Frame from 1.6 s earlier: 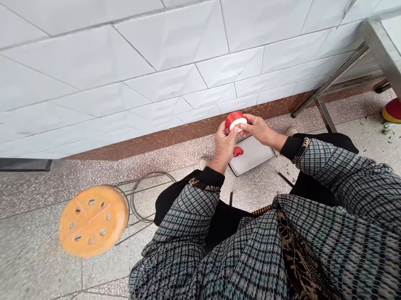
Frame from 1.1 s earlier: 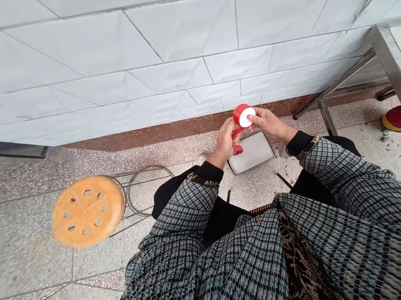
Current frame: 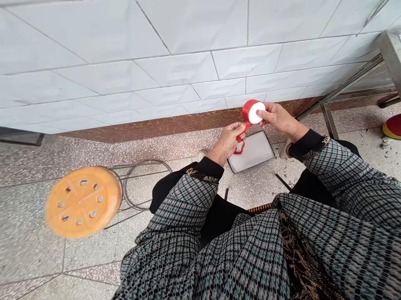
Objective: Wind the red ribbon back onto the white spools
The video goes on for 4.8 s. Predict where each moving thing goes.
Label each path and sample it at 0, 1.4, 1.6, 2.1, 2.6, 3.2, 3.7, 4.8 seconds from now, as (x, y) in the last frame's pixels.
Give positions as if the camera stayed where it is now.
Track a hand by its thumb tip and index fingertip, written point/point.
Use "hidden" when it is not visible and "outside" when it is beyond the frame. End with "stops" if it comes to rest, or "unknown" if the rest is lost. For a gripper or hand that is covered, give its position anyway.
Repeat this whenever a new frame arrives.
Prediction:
white spool of red ribbon: (254, 112) (256, 130) (255, 123) (251, 119) (246, 102) (243, 104) (247, 110) (244, 150)
left hand: (250, 121)/(244, 130) (256, 119)/(247, 135) (256, 114)/(247, 130) (254, 108)/(244, 122) (238, 92)/(242, 110) (242, 97)/(239, 114) (250, 119)/(240, 107) (240, 112)/(240, 116)
right hand: (254, 111)/(252, 114) (258, 127)/(256, 126) (257, 123)/(256, 120) (251, 118)/(249, 116) (247, 110)/(241, 98) (249, 108)/(249, 97) (248, 96)/(246, 108) (241, 149)/(245, 147)

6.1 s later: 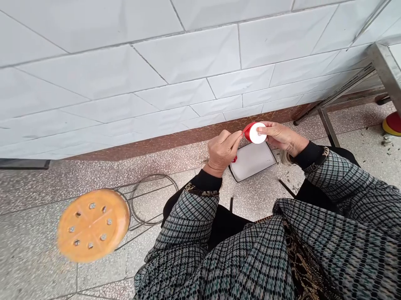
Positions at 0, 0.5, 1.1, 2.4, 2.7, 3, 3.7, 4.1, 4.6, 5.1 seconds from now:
white spool of red ribbon: (256, 133) (255, 128) (254, 127) (258, 136) (261, 135) (263, 136) (264, 132) (266, 126) (261, 125) (254, 123)
left hand: (239, 135)/(241, 133) (244, 137)/(245, 138) (246, 137)/(246, 136) (250, 143)/(251, 135) (247, 139)/(250, 137) (243, 138)/(247, 139) (248, 140)/(250, 139) (245, 138)/(248, 136) (252, 139)/(253, 138) (253, 133)/(247, 128)
right hand: (255, 131)/(255, 131) (255, 124)/(253, 126) (255, 124)/(252, 127) (256, 142)/(254, 136) (260, 141)/(258, 134) (260, 142)/(262, 136) (261, 138)/(258, 133) (263, 129)/(260, 126) (260, 125)/(256, 124) (252, 119)/(249, 121)

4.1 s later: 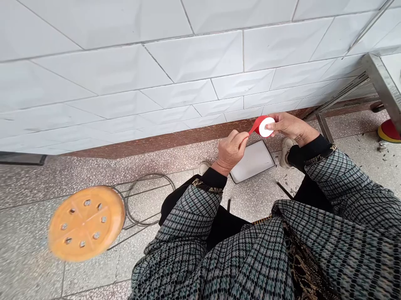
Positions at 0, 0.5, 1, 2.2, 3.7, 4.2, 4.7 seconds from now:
white spool of red ribbon: (266, 126) (261, 125) (254, 123) (259, 138) (264, 127) (255, 127) (249, 127)
left hand: (245, 137)/(248, 136) (252, 138)/(253, 137) (253, 133)/(247, 128) (252, 143)/(252, 136) (251, 141)/(252, 143) (250, 136)/(250, 136) (247, 133)/(241, 135)
right hand: (262, 129)/(260, 126) (260, 125)/(256, 124) (252, 119)/(250, 122) (260, 142)/(255, 138) (262, 130)/(262, 127) (253, 127)/(254, 124) (247, 127)/(248, 126)

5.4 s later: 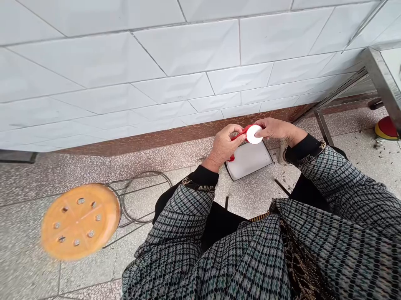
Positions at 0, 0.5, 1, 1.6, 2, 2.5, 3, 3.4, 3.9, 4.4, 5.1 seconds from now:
white spool of red ribbon: (254, 134) (255, 126) (251, 125) (247, 122) (248, 128) (258, 126) (259, 119) (268, 125) (268, 131) (263, 130) (256, 155)
left hand: (243, 136)/(240, 137) (241, 134)/(242, 134) (244, 133)/(244, 134) (242, 130)/(238, 127) (242, 133)/(239, 129) (245, 137)/(243, 139) (245, 130)/(246, 131) (253, 134)/(256, 128) (255, 143)/(258, 136) (258, 139)/(252, 128) (249, 157)/(250, 143)
right hand: (254, 137)/(251, 133) (252, 130)/(253, 126) (247, 127)/(249, 124) (244, 124)/(246, 122) (245, 130)/(244, 126) (255, 130)/(254, 125) (256, 121)/(255, 116) (265, 127)/(264, 121) (264, 133)/(264, 127) (259, 132)/(261, 127) (257, 141)/(258, 148)

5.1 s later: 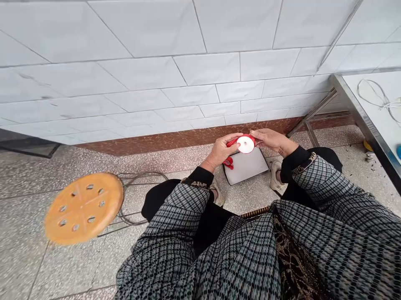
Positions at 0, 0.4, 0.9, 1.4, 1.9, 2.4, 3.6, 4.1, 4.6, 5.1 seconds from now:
white spool of red ribbon: (246, 144) (244, 146) (246, 157) (247, 147) (244, 145) (241, 137) (243, 143) stops
left hand: (240, 145)/(242, 135) (238, 146)/(241, 138) (241, 157)/(246, 148) (235, 137)/(239, 138) (239, 141)/(243, 143) (232, 139)/(233, 133) (242, 148)/(240, 142) (240, 145)/(239, 148) (239, 148)/(241, 149) (242, 149)/(242, 151)
right hand: (245, 130)/(248, 138) (245, 133)/(242, 144) (246, 148)/(243, 157) (246, 139)/(238, 140) (242, 139)/(236, 135) (239, 133)/(237, 134) (241, 136)/(239, 138) (240, 135)/(240, 136) (240, 132)/(242, 134) (241, 132)/(244, 137)

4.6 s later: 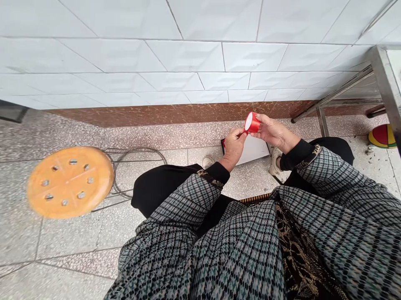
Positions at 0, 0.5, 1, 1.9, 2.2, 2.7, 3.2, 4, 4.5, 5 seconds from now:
white spool of red ribbon: (253, 122) (254, 124) (252, 127) (249, 117) (258, 105) (268, 93) (269, 98) (269, 112) (264, 122) (264, 126)
left hand: (246, 133)/(248, 133) (249, 133)/(249, 136) (257, 135)/(247, 123) (247, 116)/(246, 121) (248, 112)/(252, 116) (257, 110)/(254, 118) (268, 112)/(267, 121) (265, 124)/(259, 129) (257, 130)/(255, 134) unknown
right hand: (252, 114)/(252, 116) (251, 113)/(254, 120) (251, 113)/(254, 124) (250, 121)/(248, 116) (257, 108)/(256, 106) (275, 92)/(266, 95) (269, 101)/(269, 99) (270, 117)/(265, 111) (267, 124)/(266, 122) (268, 126)/(267, 126)

